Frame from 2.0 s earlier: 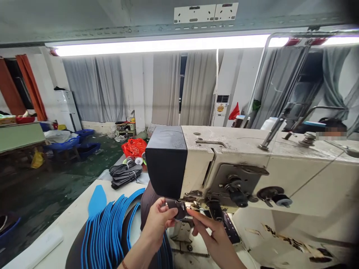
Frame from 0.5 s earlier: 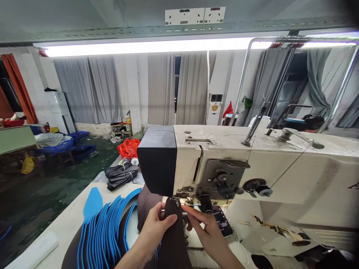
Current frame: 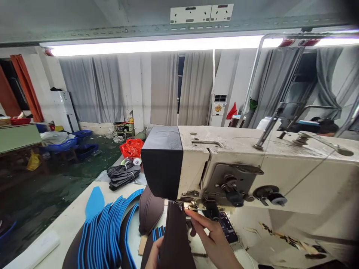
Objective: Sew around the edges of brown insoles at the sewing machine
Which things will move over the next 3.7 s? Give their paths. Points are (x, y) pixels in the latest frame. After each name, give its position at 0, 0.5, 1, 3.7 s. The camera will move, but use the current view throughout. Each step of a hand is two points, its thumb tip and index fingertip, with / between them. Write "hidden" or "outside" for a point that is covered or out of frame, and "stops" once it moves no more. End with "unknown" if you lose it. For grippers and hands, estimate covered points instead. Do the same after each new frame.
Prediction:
brown insole with blue underside: (173, 237) (170, 227) (168, 218) (150, 204)
brown insole with blue underside: (148, 253) (148, 253) (148, 253) (160, 259)
right hand: (193, 218)/(184, 210) (192, 220)/(184, 210) (192, 218)/(183, 209) (186, 259)/(188, 237)

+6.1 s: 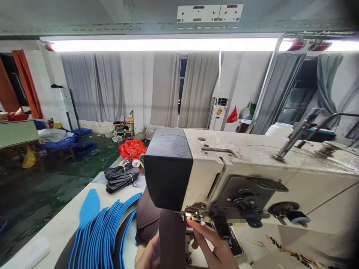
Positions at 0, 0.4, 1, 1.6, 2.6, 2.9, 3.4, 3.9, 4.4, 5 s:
brown insole with blue underside: hidden hidden (177, 232) (167, 214) (155, 220) (151, 233) (162, 263) (176, 260) (176, 258) (171, 231)

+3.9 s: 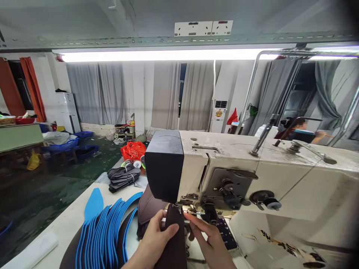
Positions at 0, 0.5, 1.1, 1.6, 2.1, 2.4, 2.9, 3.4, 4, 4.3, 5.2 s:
brown insole with blue underside: (173, 246) (173, 243) (169, 220) (166, 210) (148, 201) (145, 202) (149, 209) stops
brown insole with blue underside: (157, 261) (157, 261) (157, 261) (157, 261) (157, 261) (157, 261) (157, 261) (157, 261) (160, 268) outside (169, 229)
left hand: (179, 225)/(176, 219) (172, 258)/(169, 230) (174, 226)/(170, 210) (176, 209)/(172, 201) (175, 196)/(175, 192) (176, 192)/(176, 188) (176, 196)/(175, 190) unknown

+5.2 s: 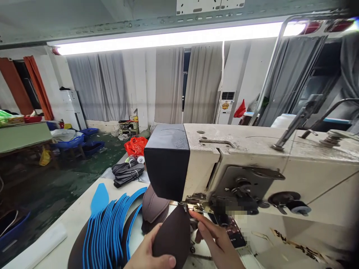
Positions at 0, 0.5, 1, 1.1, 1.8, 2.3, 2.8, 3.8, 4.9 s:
brown insole with blue underside: (173, 239) (168, 233) (175, 226) (176, 226) (174, 216) (159, 209) (155, 226) (173, 235) (169, 207)
left hand: (176, 260)/(177, 230) (176, 250)/(176, 222) (184, 226)/(176, 210) (186, 226)/(177, 212) (182, 220)/(179, 203) (180, 210)/(172, 209) (178, 211)/(177, 200) (171, 246)/(167, 222) (182, 210)/(179, 198)
right hand: (198, 225)/(192, 214) (198, 224)/(192, 223) (198, 223)/(192, 212) (199, 223)/(192, 212) (199, 222)/(189, 213) stops

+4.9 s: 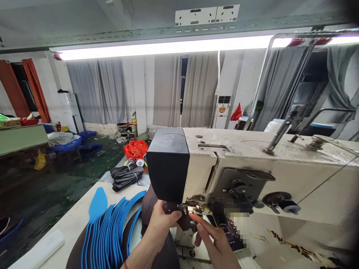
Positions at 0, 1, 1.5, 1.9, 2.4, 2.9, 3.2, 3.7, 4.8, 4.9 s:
brown insole with blue underside: (170, 209) (161, 214) (153, 209) stops
brown insole with blue underside: (163, 259) (163, 259) (169, 261) (168, 259) (175, 247) (176, 241) (177, 240) (172, 229) (178, 219) (178, 218)
left hand: (182, 212)/(178, 201) (161, 194)/(162, 189) (160, 265)/(154, 237) (168, 240)/(169, 232) (180, 228)/(177, 225) (180, 242)/(179, 220) (179, 257)/(178, 220) (180, 234)/(176, 211) (183, 228)/(179, 208) (183, 226)/(180, 207)

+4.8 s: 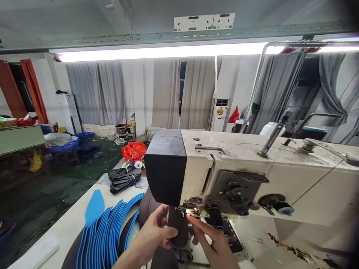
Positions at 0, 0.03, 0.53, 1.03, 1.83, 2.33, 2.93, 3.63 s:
brown insole with blue underside: (176, 221) (176, 220) (160, 213) (158, 230) (174, 252) (179, 249) (170, 229) (171, 214)
left hand: (181, 230)/(177, 210) (181, 229)/(177, 209) (180, 215)/(172, 214) (177, 214)/(174, 211) (185, 239)/(181, 220) (181, 243)/(174, 223) (175, 232)/(172, 214) (182, 217)/(176, 203)

